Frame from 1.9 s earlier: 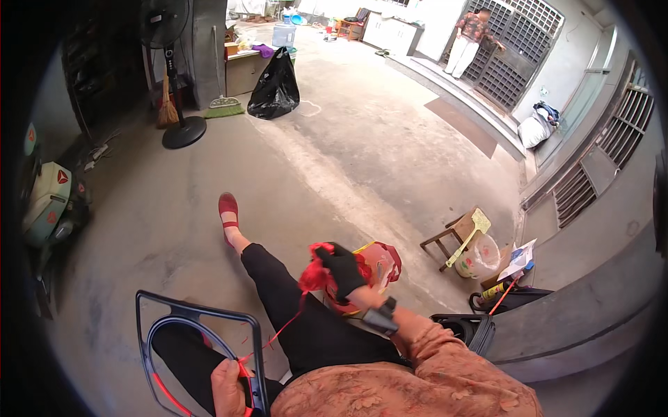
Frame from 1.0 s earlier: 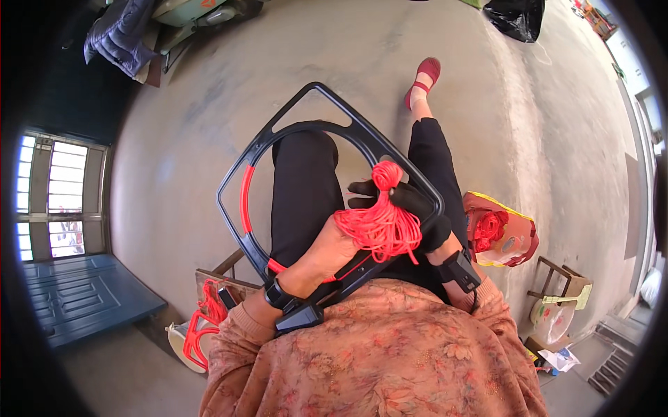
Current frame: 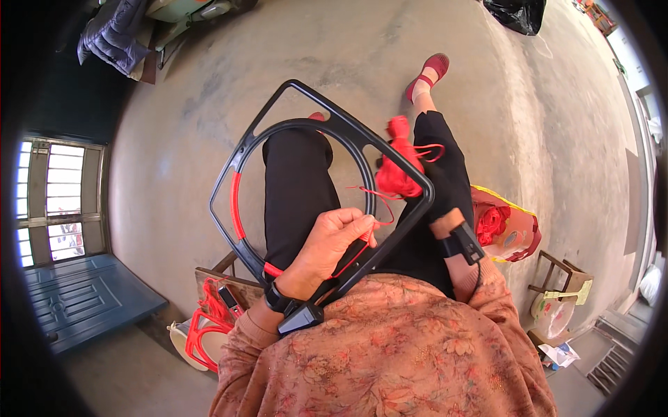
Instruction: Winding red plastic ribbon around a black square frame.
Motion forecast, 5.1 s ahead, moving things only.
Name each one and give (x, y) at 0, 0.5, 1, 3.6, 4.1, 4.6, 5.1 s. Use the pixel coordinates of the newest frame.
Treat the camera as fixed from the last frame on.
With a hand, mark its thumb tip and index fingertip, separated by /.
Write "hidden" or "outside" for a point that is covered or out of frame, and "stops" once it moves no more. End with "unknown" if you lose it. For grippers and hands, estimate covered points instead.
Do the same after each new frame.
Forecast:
bundle of red plastic ribbon: (399, 167) (513, 204) (472, 213) (402, 195) (515, 238) (397, 156) (370, 212)
left hand: (370, 217)/(375, 229) (358, 212)/(360, 213) (349, 209)/(349, 222) (363, 212)/(371, 224) (352, 205)/(359, 214) (366, 211)/(371, 223) (366, 217)/(372, 213)
right hand: (411, 151)/(395, 149) (527, 193)/(515, 184) (471, 214)/(473, 192) (431, 173)/(416, 165) (533, 204)/(520, 202) (413, 152)/(414, 142) (379, 177)/(346, 159)

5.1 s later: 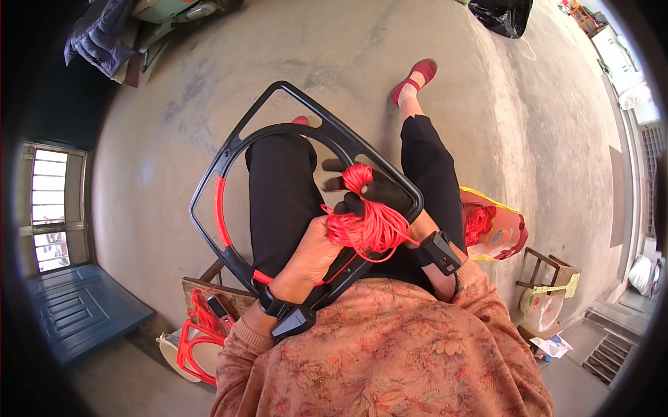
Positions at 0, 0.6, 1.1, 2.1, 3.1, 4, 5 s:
bundle of red plastic ribbon: (365, 217) (503, 227) (369, 164) (367, 209) (382, 158) (440, 212) (483, 210)
left hand: (360, 222)/(365, 218) (348, 211)/(356, 218) (355, 215)/(361, 226) (348, 214)/(357, 220) stops
right hand: (375, 182)/(339, 164) (515, 200)/(499, 193) (389, 160)/(393, 148) (370, 181)/(351, 172) (397, 162)/(400, 148) (439, 190)/(428, 179) (491, 188)/(486, 185)

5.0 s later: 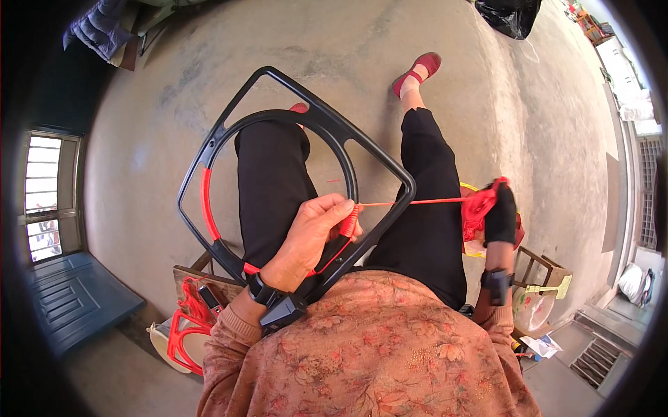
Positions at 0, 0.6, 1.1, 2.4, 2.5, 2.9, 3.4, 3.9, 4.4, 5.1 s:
black square frame with inner ring: (285, 188) (303, 188) (295, 187) (297, 188) (297, 189) (294, 189) (287, 189) (287, 189) (296, 190) (300, 199)
bundle of red plastic ribbon: (481, 206) (331, 171) (375, 217) (358, 213) (362, 216) (366, 213) (439, 228) (417, 204) (349, 182) (456, 191)
left hand: (348, 202)/(356, 212) (362, 213)/(372, 221) (357, 211)/(367, 210) (354, 217)/(361, 205) (355, 221)/(362, 209) (358, 217)/(363, 214) (346, 198)/(353, 209) (347, 200)/(349, 208) (345, 203)/(352, 211) (345, 207)/(356, 214)
right hand: (490, 185)/(485, 181) (377, 160)/(366, 151) (388, 185)/(363, 169) (386, 192)/(349, 175) (383, 195)/(346, 173) (385, 185)/(361, 166) (458, 205)/(439, 195) (466, 190)/(461, 188) (371, 218)/(368, 182) (483, 188)/(471, 174)

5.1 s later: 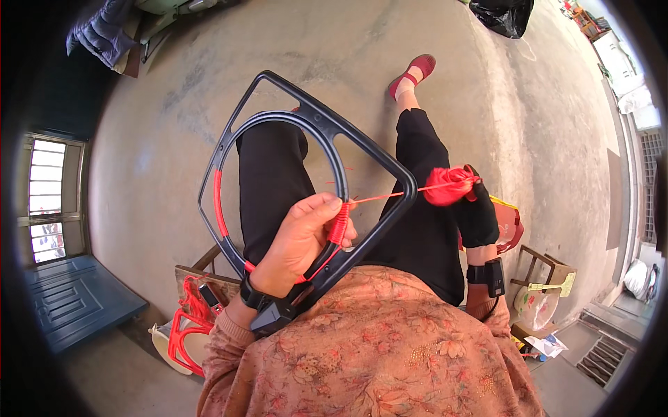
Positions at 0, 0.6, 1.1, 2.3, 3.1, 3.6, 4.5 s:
black square frame with inner ring: (292, 192) (298, 189) (306, 189) (293, 187) (297, 185) (297, 182) (289, 185)
bundle of red plastic ribbon: (450, 186) (483, 198) (333, 174) (460, 206) (400, 224) (407, 197) (409, 241)
left hand: (335, 199)/(347, 205) (355, 207)/(363, 218) (363, 215)/(373, 224) (353, 202)/(357, 213) (356, 208)/(364, 214) (359, 205)/(365, 217) (354, 206)/(362, 220)
right hand: (476, 181)/(464, 168) (501, 179)/(495, 175) (380, 163)/(370, 147) (474, 179)/(464, 173) (382, 182)/(363, 177) (434, 169)/(421, 165) (395, 221)/(396, 221)

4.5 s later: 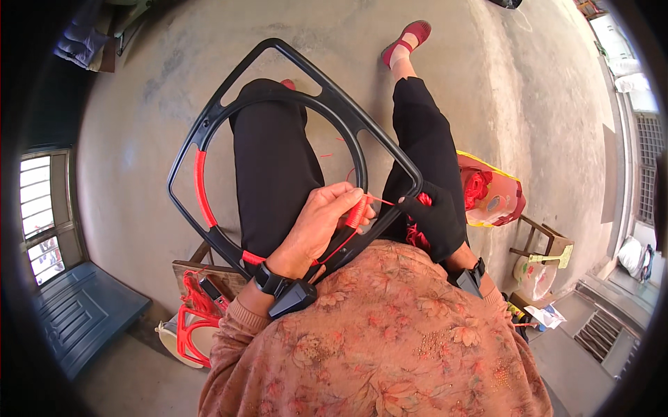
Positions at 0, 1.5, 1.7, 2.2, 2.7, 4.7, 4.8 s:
black square frame with inner ring: (287, 169) (305, 174) (327, 173) (317, 176) (301, 175) (295, 173) (294, 174)
bundle of red plastic ribbon: (419, 221) (478, 176) (380, 135) (417, 198) (487, 198) (504, 205) (504, 205)
left hand: (360, 188)/(370, 202) (374, 203)/(381, 215) (389, 215)/(392, 225) (383, 208)/(388, 218) (366, 194)/(372, 204) (362, 190)/(368, 202) (360, 190)/(367, 202)
right hand: (403, 200)/(404, 199) (485, 147)/(489, 138) (412, 137)/(413, 120) (411, 193)/(387, 163) (505, 180)/(492, 171) (502, 192)/(508, 194) (502, 194)/(509, 196)

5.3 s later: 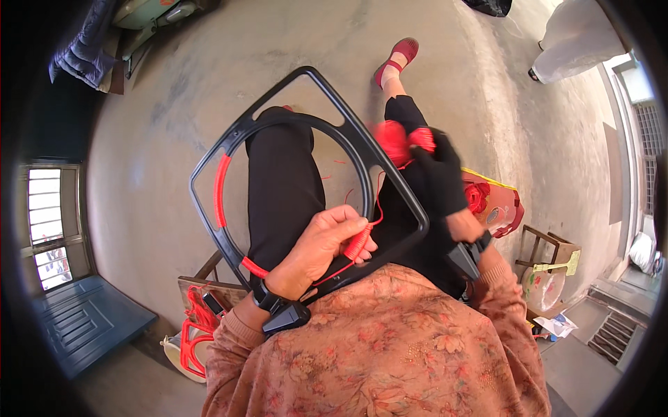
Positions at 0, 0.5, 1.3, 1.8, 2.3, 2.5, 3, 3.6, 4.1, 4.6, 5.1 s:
black square frame with inner ring: (301, 190) (298, 190) (289, 190) (302, 189) (288, 191) (286, 193) (280, 191) (293, 190) (285, 190) (285, 189) (295, 187)
bundle of red plastic ribbon: (402, 142) (395, 209) (502, 207) (332, 184) (385, 213) (431, 210) (500, 211) (324, 174) (384, 212) (484, 210) (353, 156)
left hand: (361, 218)/(362, 229) (363, 219)/(365, 229) (347, 201)/(352, 210) (361, 216)/(371, 224) (351, 211)/(360, 221) (349, 208)/(358, 218) (338, 200)/(345, 209) (357, 218)/(363, 225) (350, 212)/(352, 221) (347, 206)/(354, 214) (358, 212)/(361, 221)
right hand: (413, 147)/(421, 133) (378, 195)/(356, 176) (510, 185)/(503, 182) (364, 159)/(352, 150) (380, 209)/(373, 193) (436, 193)/(430, 179) (516, 186)/(504, 183) (359, 145)/(349, 142) (376, 210)/(367, 194) (490, 184)/(484, 184) (376, 143)/(379, 128)

